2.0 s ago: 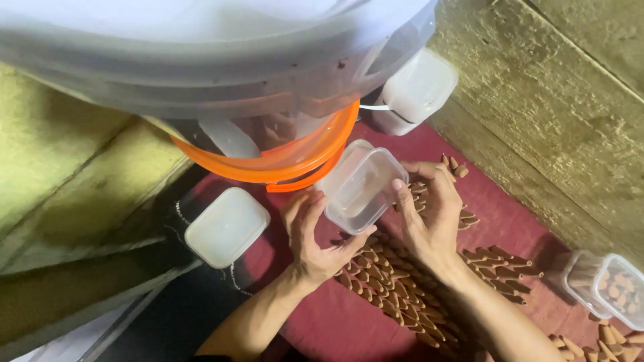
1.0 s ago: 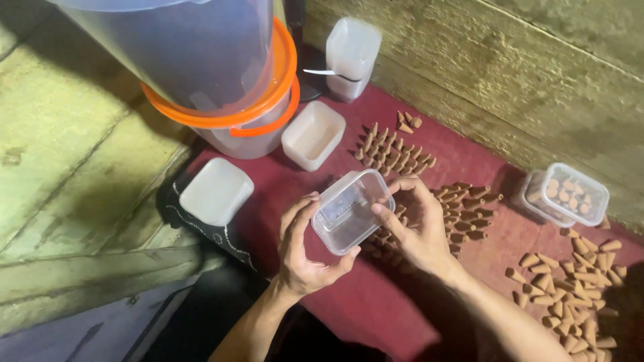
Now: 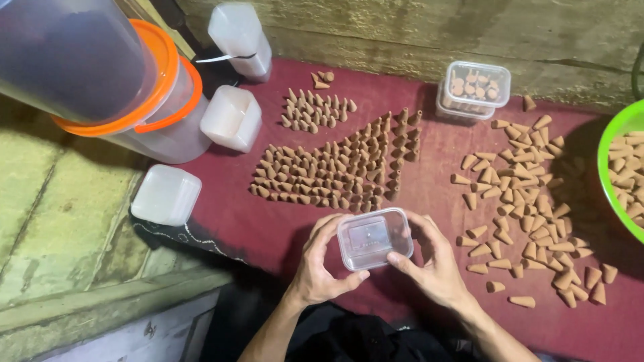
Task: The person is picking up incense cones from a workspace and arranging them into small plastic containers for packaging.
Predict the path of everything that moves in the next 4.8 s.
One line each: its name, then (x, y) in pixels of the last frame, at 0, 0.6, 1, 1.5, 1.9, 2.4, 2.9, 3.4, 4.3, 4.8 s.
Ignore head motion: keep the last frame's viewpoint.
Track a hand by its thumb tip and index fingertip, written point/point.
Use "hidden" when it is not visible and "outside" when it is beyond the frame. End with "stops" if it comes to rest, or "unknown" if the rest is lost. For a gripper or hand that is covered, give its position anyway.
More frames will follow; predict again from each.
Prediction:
small clear plastic container: (374, 239) (409, 248) (410, 252) stops
left hand: (367, 272)/(348, 217) (403, 274)/(394, 216) (402, 269)/(394, 216) (402, 269)/(398, 216) (401, 267)/(399, 215) (404, 275)/(393, 215) (394, 255)/(382, 215) (362, 226)/(355, 212) (365, 201)/(368, 193) (366, 198)/(368, 195)
right hand: (388, 255)/(397, 211) (415, 273)/(441, 227) (417, 278)/(444, 235) (414, 279)/(443, 240) (414, 281)/(443, 241) (419, 283)/(455, 238) (426, 283)/(457, 241) (438, 252)/(454, 242) (377, 209)/(381, 204) (378, 205)/(383, 203)

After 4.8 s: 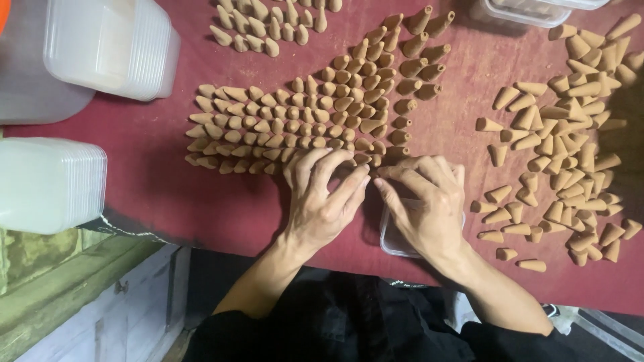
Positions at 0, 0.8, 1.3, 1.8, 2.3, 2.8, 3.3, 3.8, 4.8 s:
brown incense cone: (408, 86) (408, 86) hidden hidden hidden hidden hidden (470, 135) (406, 218)
brown incense cone: (428, 92) (428, 92) hidden hidden hidden hidden (448, 97) (472, 143) (415, 216)
left hand: (363, 175)/(366, 170) (393, 186)/(387, 175) (431, 105)/(430, 90) (425, 95)/(418, 85) (420, 92)/(412, 89) (422, 93)/(413, 93) (444, 96)/(439, 91) (478, 150)/(497, 138) (409, 232)/(415, 225)
right hand: (380, 181)/(386, 178) (427, 161)/(438, 146) (438, 110)/(450, 90) (433, 106)/(437, 90) (430, 102)/(433, 91) (429, 100)/(436, 91) (444, 113)/(453, 101) (480, 153)/(483, 136) (421, 227)/(427, 220)

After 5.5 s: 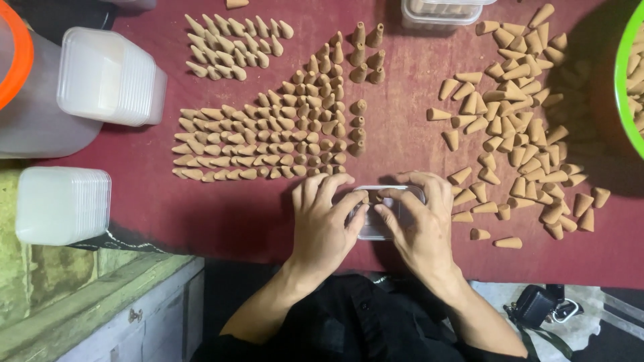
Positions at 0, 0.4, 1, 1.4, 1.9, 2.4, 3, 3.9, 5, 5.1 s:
brown incense cone: (358, 34) (358, 34) (358, 34) (362, 39) (367, 48) (375, 59) (365, 211) (360, 210) stops
brown incense cone: (375, 36) (375, 36) (375, 36) (383, 42) (394, 51) (409, 62) (393, 213) (377, 211) stops
left hand: (366, 203)/(363, 199) (368, 190)/(358, 184) (353, 73)/(349, 63) (361, 33)/(359, 26) (358, 46)/(356, 39) (370, 71)/(370, 60) (356, 219)/(364, 211) (352, 222)/(361, 200) (358, 178)/(351, 167) (359, 155)/(351, 144)
right hand: (376, 205)/(382, 193) (388, 204)/(396, 186) (397, 94)/(399, 73) (387, 36)/(380, 26) (385, 41)/(379, 32) (420, 74)/(416, 60) (404, 227)/(416, 214) (379, 224)/(389, 206) (397, 191)/(406, 174) (400, 167)/(404, 159)

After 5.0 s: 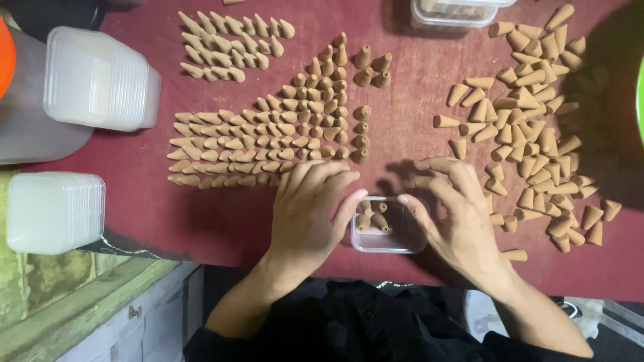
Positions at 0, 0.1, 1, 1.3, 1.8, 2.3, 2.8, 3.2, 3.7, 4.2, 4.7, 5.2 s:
brown incense cone: (362, 113) (362, 113) (362, 113) (362, 113) (366, 110) (365, 132) (363, 161) (361, 190) hidden hidden hidden (375, 228)
brown incense cone: (361, 128) (361, 128) (366, 126) (374, 126) (390, 130) (379, 122) (388, 137) (390, 229) (366, 239) (366, 238) (403, 221) (402, 214)
left hand: (363, 191)/(355, 179) (364, 167)/(355, 156) (351, 128)/(352, 120) (346, 128)/(348, 117) (358, 123)/(363, 111) (365, 126)/(365, 117) (364, 133)/(365, 118) (349, 196)/(359, 186) (345, 249)/(354, 246) (349, 252)/(355, 245) (360, 247)/(359, 248) (369, 243)/(377, 232)
right hand: (402, 203)/(412, 185) (405, 176)/(410, 168) (372, 129)/(368, 128) (382, 131)/(379, 121) (394, 135)/(391, 124) (387, 139)/(382, 128) (390, 140)/(391, 129) (401, 245)/(404, 226) (375, 250)/(373, 232) (370, 251)/(366, 228) (405, 235)/(419, 222) (404, 226)/(413, 209)

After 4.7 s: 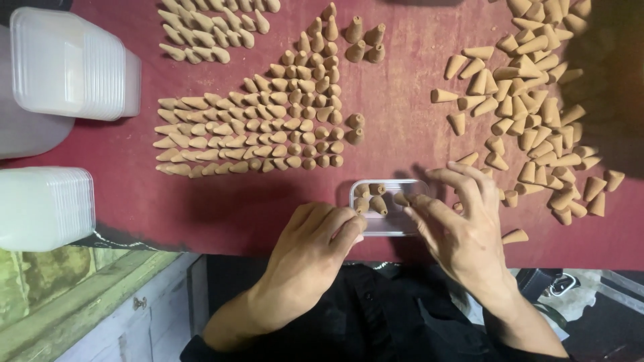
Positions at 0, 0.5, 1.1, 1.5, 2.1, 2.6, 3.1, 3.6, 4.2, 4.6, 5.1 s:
brown incense cone: hidden (372, 209) hidden hidden (397, 187) stops
brown incense cone: (401, 200) (400, 193) (433, 202) (435, 199) (424, 141) (393, 128) hidden hidden (396, 129) stops
brown incense cone: (354, 137) (354, 137) (354, 137) (354, 137) (354, 137) (354, 137) (360, 135) (373, 147) (412, 212) (403, 205) (401, 203)
left hand: (358, 229)/(357, 230) (367, 224)/(374, 213) (396, 196)/(397, 194) (399, 194)/(396, 199) (369, 169)/(360, 152) (358, 153)/(347, 135) (357, 154)/(350, 132) (364, 156)/(368, 138) (398, 242)/(405, 210) (389, 220)/(386, 206) (391, 213)/(384, 210)
right hand: (404, 214)/(418, 201) (402, 206)/(412, 188) (437, 213)/(449, 201) (442, 211)/(451, 196) (431, 149)/(440, 136) (398, 136)/(404, 126) (366, 137)/(367, 131) (378, 148)/(388, 141) (413, 224)/(425, 205) (407, 210)/(414, 202) (404, 213)/(413, 199)

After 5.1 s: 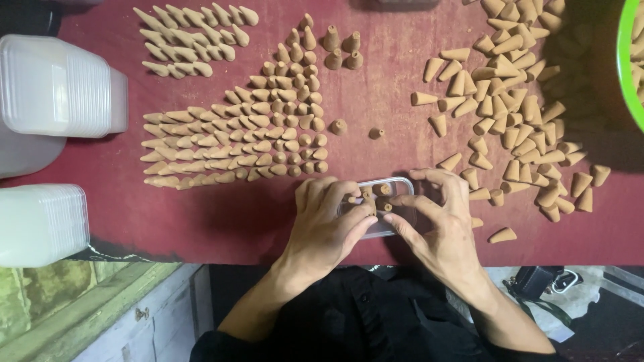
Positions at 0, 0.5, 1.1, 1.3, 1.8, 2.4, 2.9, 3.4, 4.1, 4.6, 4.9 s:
left hand: (373, 216)/(366, 213) (374, 217)/(373, 199) (373, 214)/(367, 195) (371, 212)/(365, 191) (365, 211)/(357, 190) (374, 213)/(370, 207) (375, 212)/(372, 208) (374, 212)/(370, 205) (311, 185)/(296, 178) (298, 172)/(293, 163) (301, 169)/(297, 165)
right hand: (386, 215)/(393, 201) (393, 210)/(399, 194) (391, 194)/(392, 186) (393, 195)/(390, 187) (401, 200)/(400, 187) (395, 210)/(391, 202) (389, 213)/(390, 202) (388, 214)/(390, 203) (364, 208)/(371, 190) (315, 175)/(312, 170) (318, 174)/(314, 165)

